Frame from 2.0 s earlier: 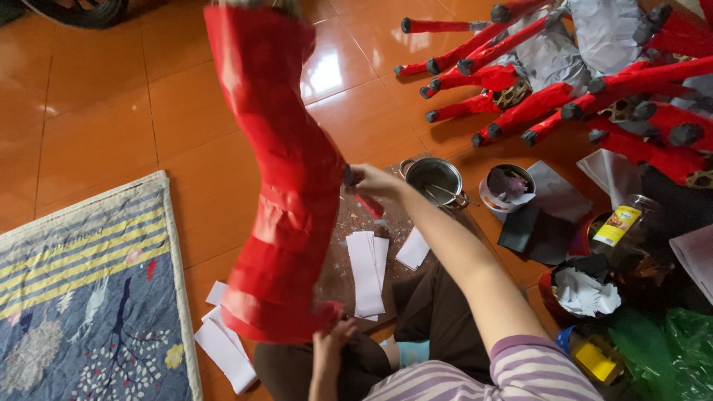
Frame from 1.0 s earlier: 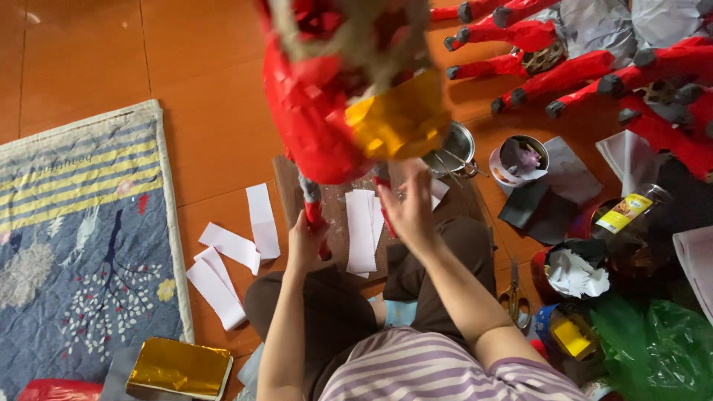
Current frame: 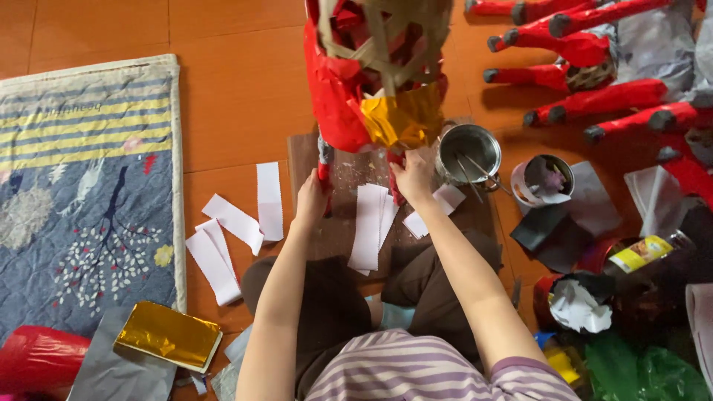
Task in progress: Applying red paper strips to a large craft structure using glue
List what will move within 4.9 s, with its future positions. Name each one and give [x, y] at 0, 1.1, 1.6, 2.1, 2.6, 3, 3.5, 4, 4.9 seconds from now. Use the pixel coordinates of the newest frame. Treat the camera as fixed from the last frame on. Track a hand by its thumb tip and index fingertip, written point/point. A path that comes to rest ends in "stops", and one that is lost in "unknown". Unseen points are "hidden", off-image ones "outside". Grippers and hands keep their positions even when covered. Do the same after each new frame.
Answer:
red paper horse with woven head and gold muzzle: [356, 84] [357, 107] [357, 107] [338, 116] [351, 116] [352, 108] [356, 111] [354, 112] [357, 104]
left hand: [334, 189]/[322, 179] [358, 258]/[350, 251] [315, 175]/[303, 160] [320, 165]/[313, 139] [325, 169]/[317, 138] [331, 169]/[315, 151] [334, 173]/[323, 163] [329, 170]/[317, 159] [362, 255]/[344, 246]
right hand: [393, 165]/[401, 147] [373, 271]/[371, 272] [408, 147]/[400, 143] unknown

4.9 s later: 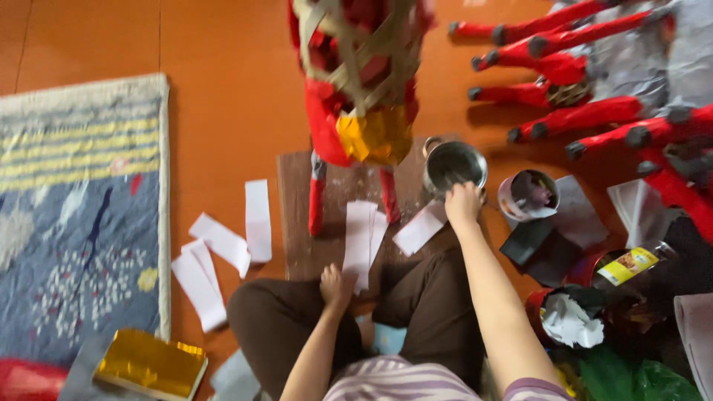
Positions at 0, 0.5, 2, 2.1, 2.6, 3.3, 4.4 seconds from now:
thin glue stick: hidden [463, 186] [357, 238] [351, 234] [356, 270] [379, 279] [444, 215]
red paper strip with white back: [356, 241] [356, 241] [323, 241] [320, 241] [309, 238] [318, 234] [303, 303]
left hand: [355, 274]/[336, 265] [348, 265]/[337, 263] [346, 264]/[340, 261] [345, 266]/[341, 263] [341, 268]/[346, 262] [344, 266]/[349, 261] [338, 280]/[345, 276]
right hand: [446, 193]/[452, 189] [456, 204]/[453, 194] [376, 254]/[367, 247] [372, 250]/[361, 242] [377, 292]/[369, 283] [402, 298]/[393, 291] [450, 237]/[449, 225]

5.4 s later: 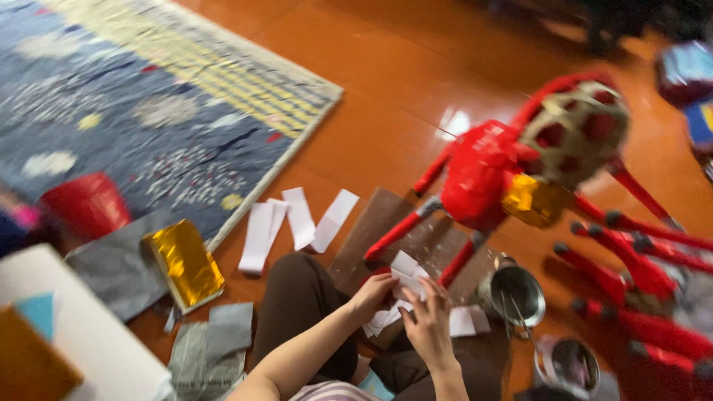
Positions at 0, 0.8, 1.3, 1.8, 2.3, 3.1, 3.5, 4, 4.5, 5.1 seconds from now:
red paper horse with woven head and gold muzzle: [501, 167] [501, 167] [501, 167] [501, 167] [501, 167] [488, 158] [495, 161] [500, 165] [499, 170] [507, 177]
red paper strip with white back: [405, 287] [419, 284] [521, 228] [585, 37] [574, 67] [570, 62] [582, 65] [593, 72] [594, 86] hidden
left hand: [395, 280]/[398, 287] [402, 285]/[403, 264] [427, 197]/[430, 191] [494, 3]/outside [489, 80]/[501, 78] [507, 97]/[517, 83] [494, 99]/[504, 77] [462, 136]/[463, 111] [417, 214]/[426, 197] [425, 221]/[434, 207]
right hand: [402, 307]/[406, 291] [432, 283]/[434, 290] [616, 248]/[628, 251] [688, 76]/outside [616, 120]/[600, 110] [579, 125]/[572, 114] [602, 156]/[599, 123] [602, 170]/[627, 140] [559, 121]/[559, 140] [584, 124]/[571, 146]

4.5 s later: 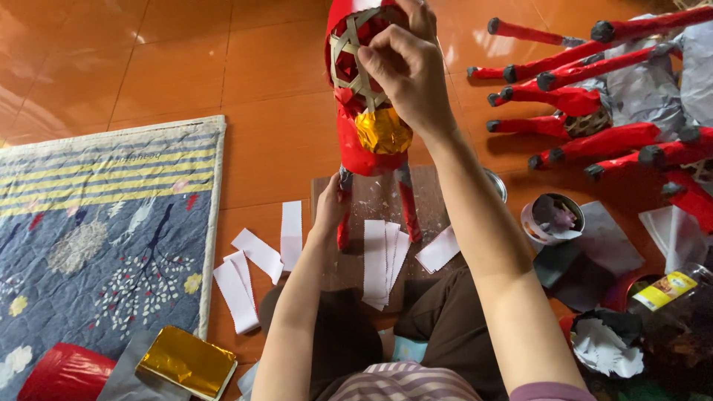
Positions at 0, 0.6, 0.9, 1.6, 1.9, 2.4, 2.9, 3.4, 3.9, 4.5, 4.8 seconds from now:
red paper horse with woven head and gold muzzle: [370, 117] [375, 120] [376, 124] [376, 124] [379, 113] [373, 115] [374, 119] [379, 149] stops
thin glue stick: hidden hidden hidden hidden hidden hidden hidden hidden hidden [482, 228] [467, 242]
left hand: [347, 193]/[344, 174] [355, 195]/[354, 179] [352, 195]/[352, 178] [323, 113]/[315, 77] [335, 95]/[323, 59] [374, 159]/[372, 156] [376, 150]/[379, 153] [353, 217]/[352, 219] [375, 305]/[360, 300] [380, 302]/[365, 300] [374, 295]/[370, 299]
right hand: [353, 54]/[371, 68] [364, 46]/[375, 69] [362, 54]/[371, 68] [451, 83]/[437, 38] [440, 83]/[419, 61] [375, 143]/[402, 100] [379, 145]/[404, 106] [390, 206]/[401, 179] [451, 257]/[446, 257] [482, 244]/[483, 232] [466, 257]/[467, 252]

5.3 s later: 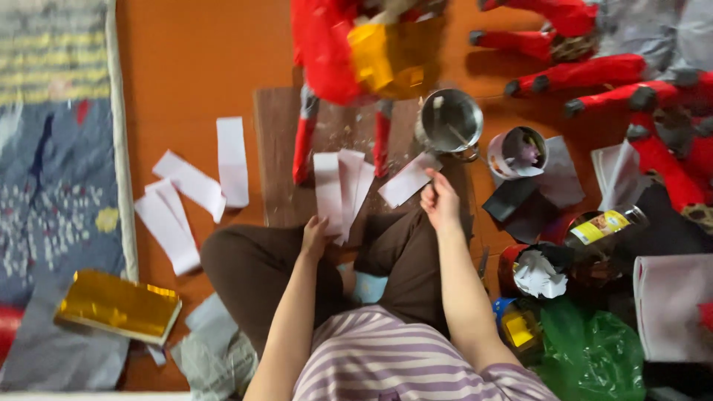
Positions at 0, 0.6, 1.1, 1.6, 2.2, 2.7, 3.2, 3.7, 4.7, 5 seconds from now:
thin glue stick: [428, 169] [336, 181] [347, 236] [355, 246] [330, 176] [393, 196] [447, 145] hidden hidden hidden
red paper strip with white back: [328, 193] [319, 195] [309, 188] [319, 184] [328, 194] [331, 196] [338, 208] [360, 210] outside outside
left hand: [328, 215]/[325, 213] [332, 218]/[327, 216] [325, 218]/[333, 218] [325, 214]/[326, 211] [335, 223]/[335, 217] [330, 217]/[335, 215] [322, 211]/[334, 202] [346, 212]/[351, 200] unknown
right hand: [436, 179]/[427, 172] [358, 201]/[347, 191] [372, 261]/[362, 247] [378, 268]/[369, 256] [345, 197]/[346, 192] [405, 213]/[400, 199] [443, 166]/[444, 148] [386, 215]/[385, 217] outside outside

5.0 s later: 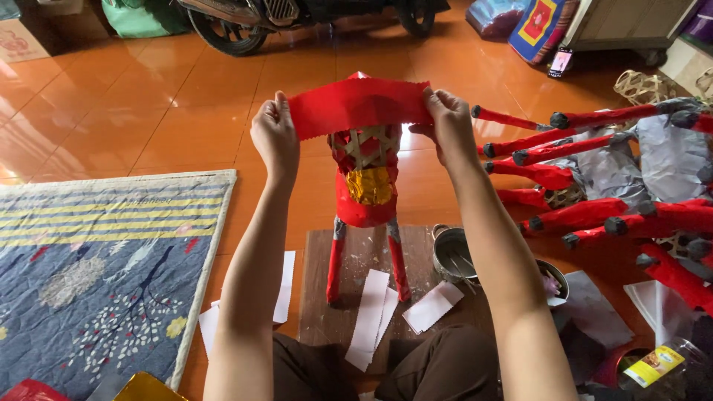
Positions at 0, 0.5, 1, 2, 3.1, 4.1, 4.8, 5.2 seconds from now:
red paper horse with woven head and gold muzzle: [365, 173] [364, 168] [363, 174] [365, 192] [380, 203] stops
thin glue stick: hidden hidden hidden hidden [465, 278] [461, 291] [376, 321] [380, 305]
red paper strip with white back: [359, 105] [360, 102] [364, 109] [367, 128] [370, 149] hidden hidden hidden
red paper strip with white back: [369, 317] [369, 317] [369, 317] [369, 317] [369, 317] [381, 308] [359, 304] [355, 312]
left hand: [277, 94]/[287, 122] [325, 103]/[328, 129] [330, 105]/[333, 127] [346, 175]/[346, 155] [362, 359]/[353, 354] [360, 346]/[357, 345] [359, 355]/[356, 353] [361, 362]/[360, 355]
right hand: [431, 86]/[423, 105] [399, 100]/[394, 117] [399, 107]/[393, 121] [405, 153]/[402, 160] [470, 291]/[468, 285] [462, 304]/[452, 301] [395, 345]/[389, 333] [392, 338]/[387, 323]

